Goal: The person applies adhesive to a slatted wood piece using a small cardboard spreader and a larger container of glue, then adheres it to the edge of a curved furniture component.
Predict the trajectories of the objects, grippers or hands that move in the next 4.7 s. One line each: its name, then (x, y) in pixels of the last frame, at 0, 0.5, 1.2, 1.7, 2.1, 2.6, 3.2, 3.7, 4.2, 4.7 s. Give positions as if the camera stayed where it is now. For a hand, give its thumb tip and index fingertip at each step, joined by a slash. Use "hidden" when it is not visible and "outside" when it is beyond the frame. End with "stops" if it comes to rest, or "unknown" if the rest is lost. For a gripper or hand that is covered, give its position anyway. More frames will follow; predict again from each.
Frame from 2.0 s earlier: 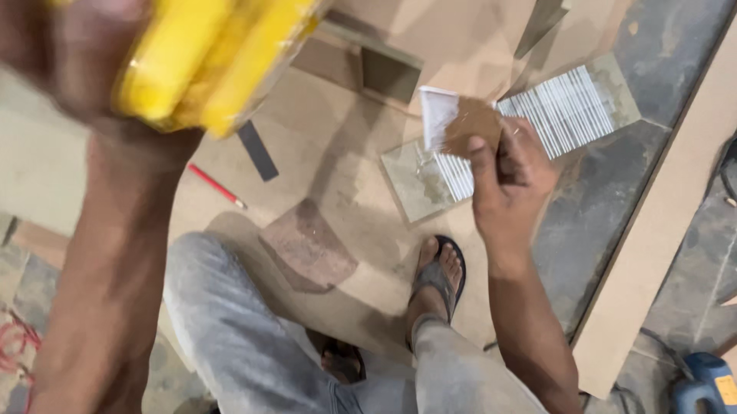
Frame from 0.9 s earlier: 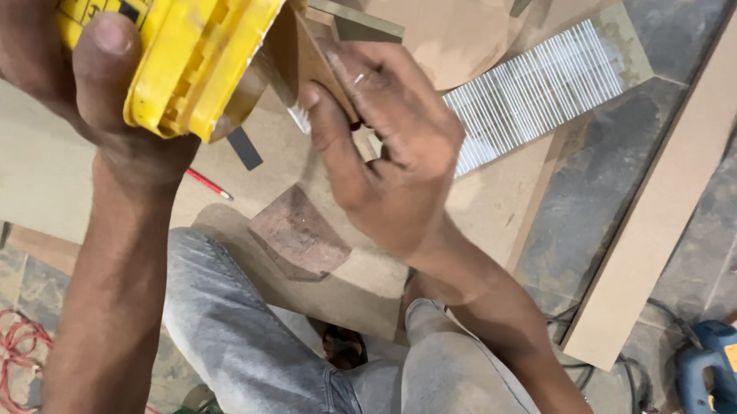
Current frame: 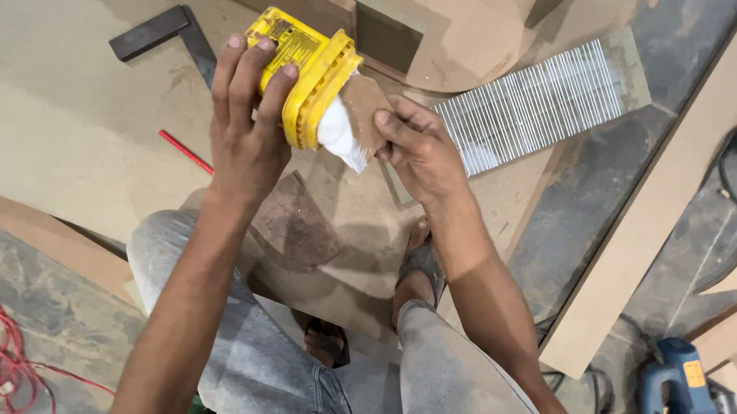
yellow glue tub: (302, 75) (307, 116) (276, 106) (283, 130) stops
small cardboard spreader: (362, 117) (400, 118) (382, 37) (404, 36) (404, 42) (414, 87) (378, 73) (417, 63) (374, 58) (378, 86)
left hand: (288, 92)/(290, 67) (329, 141)/(277, 100) (302, 132)/(252, 128) (294, 155)/(259, 145) (292, 153)/(276, 142) (344, 125)/(335, 110) (337, 160)/(331, 151) (321, 200)/(318, 192) (328, 193)/(322, 182) (325, 194)/(318, 185)
right hand: (382, 116)/(371, 103) (419, 117)/(415, 108) (413, 36)/(395, 34) (440, 54)/(429, 43) (432, 51)/(422, 44) (429, 78)/(423, 80) (388, 66)/(380, 64) (429, 65)/(419, 61) (389, 52)/(375, 55) (391, 84)/(385, 90)

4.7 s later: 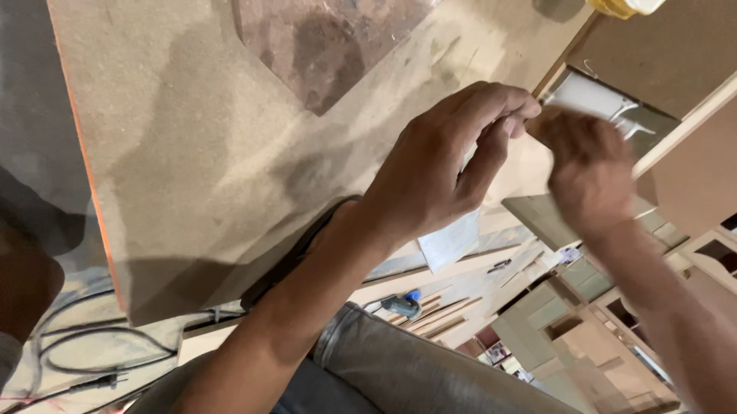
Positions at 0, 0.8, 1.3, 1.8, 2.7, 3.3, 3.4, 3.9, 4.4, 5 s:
small cardboard spreader: (548, 122) (569, 135) (606, 124) (566, 183) (575, 108) (542, 140) (528, 173) (585, 150) (585, 196) (517, 234)
left hand: (505, 127)/(524, 109) (516, 142)/(535, 127) (519, 143)/(539, 129) (515, 143)/(532, 130) (499, 130)/(515, 113) (501, 131)/(516, 115) (500, 129)/(514, 114) (514, 147)/(531, 131) (581, 176)/(587, 166) (586, 229)/(578, 218)
right hand: (552, 144)/(542, 131) (571, 153)/(568, 144) (622, 154)/(615, 124) (591, 199)/(567, 185) (590, 134)/(580, 111) (549, 155)/(537, 145) (539, 186)/(524, 172) (615, 180)/(607, 155) (576, 211)/(587, 206) (511, 241)/(512, 235)

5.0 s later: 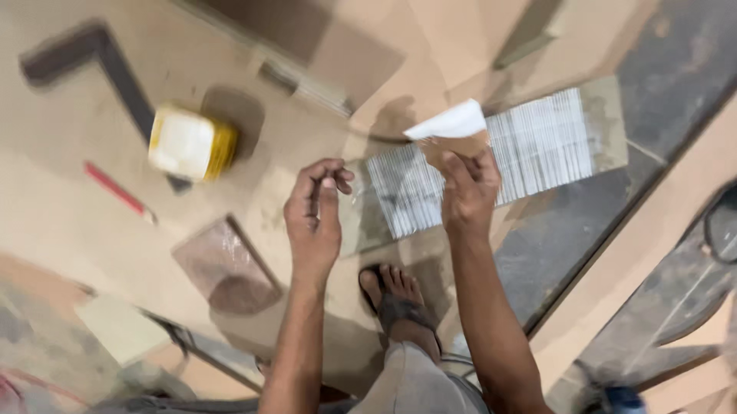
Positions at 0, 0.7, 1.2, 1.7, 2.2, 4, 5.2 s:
small cardboard spreader: (451, 133) outside (552, 9) (566, 18) (496, 97) hidden (561, 37)
left hand: (331, 178)/(339, 164) (456, 52)/(467, 28) (452, 51)/(466, 30) (455, 53)/(471, 27) (452, 53)/(469, 26) (448, 57)/(465, 32) (446, 58)/(464, 32)
right hand: (447, 152)/(459, 133) (561, 29)/(586, 4) (545, 54)/(568, 22) (555, 45)/(574, 23) (510, 113)/(521, 90) unknown

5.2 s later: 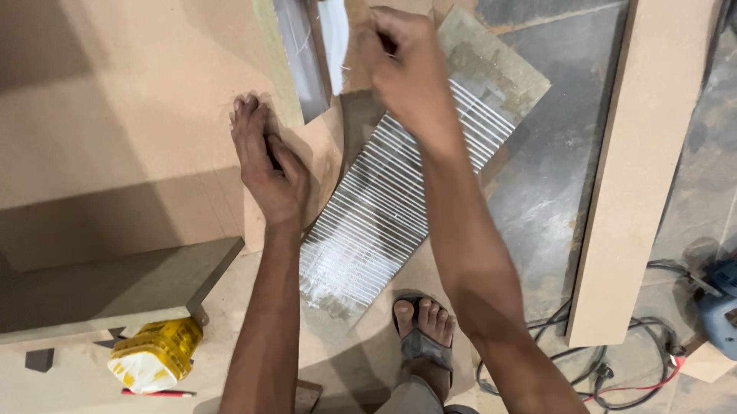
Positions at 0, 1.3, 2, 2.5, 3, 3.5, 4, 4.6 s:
small cardboard spreader: (348, 44) (301, 296) (279, 338) (197, 396) (234, 412) (268, 359) outside outside
left hand: (268, 140)/(262, 103) (253, 391)/(247, 374) (229, 361)/(221, 347) (221, 394)/(211, 379) outside outside outside outside
right hand: (362, 29)/(364, 46) (309, 294)/(302, 286) (278, 343)/(271, 328) (207, 405)/(194, 399) outside/(229, 413) (275, 367)/(263, 355) unknown

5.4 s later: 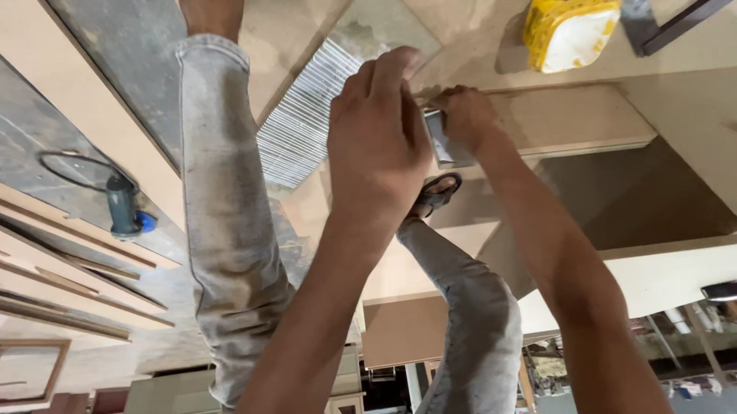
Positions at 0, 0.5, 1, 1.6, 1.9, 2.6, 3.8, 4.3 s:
small cardboard spreader: (433, 106) (461, 146) (456, 97) (445, 97) (480, 194) outside (408, 140) (473, 125)
left hand: (407, 97)/(412, 57) (410, 76)/(418, 49) (397, 88)/(404, 64) (401, 96)/(406, 73) (408, 80)/(416, 59) unknown
right hand: (444, 115)/(430, 108) (471, 163)/(451, 150) (468, 102)/(455, 92) (467, 128)/(448, 112) (503, 199)/(481, 183) outside (394, 144)/(398, 140) (463, 112)/(465, 121)

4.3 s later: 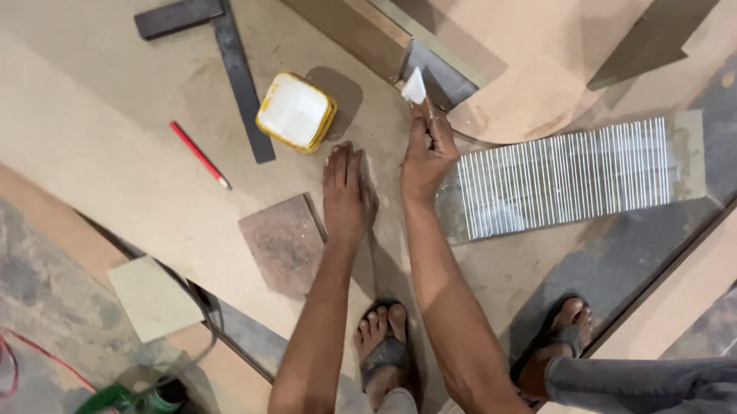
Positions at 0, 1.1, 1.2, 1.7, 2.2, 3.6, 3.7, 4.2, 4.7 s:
small cardboard spreader: (417, 91) (416, 92) (413, 99) (406, 88) (394, 102) (407, 134) (425, 149) (603, 141) outside
left hand: (362, 183)/(358, 151) (365, 188)/(355, 150) (365, 187)/(355, 150) (363, 182)/(356, 150) (364, 178)/(356, 149) (361, 181)/(356, 149) (362, 181)/(359, 150) (383, 200)/(375, 173) (567, 226)/(550, 181)
right hand: (419, 118)/(422, 102) (408, 120)/(421, 100) (410, 123)/(421, 106) (404, 110)/(414, 94) (388, 126)/(398, 109) (417, 154)/(419, 144) (437, 166)/(438, 157) (601, 167)/(595, 150) outside

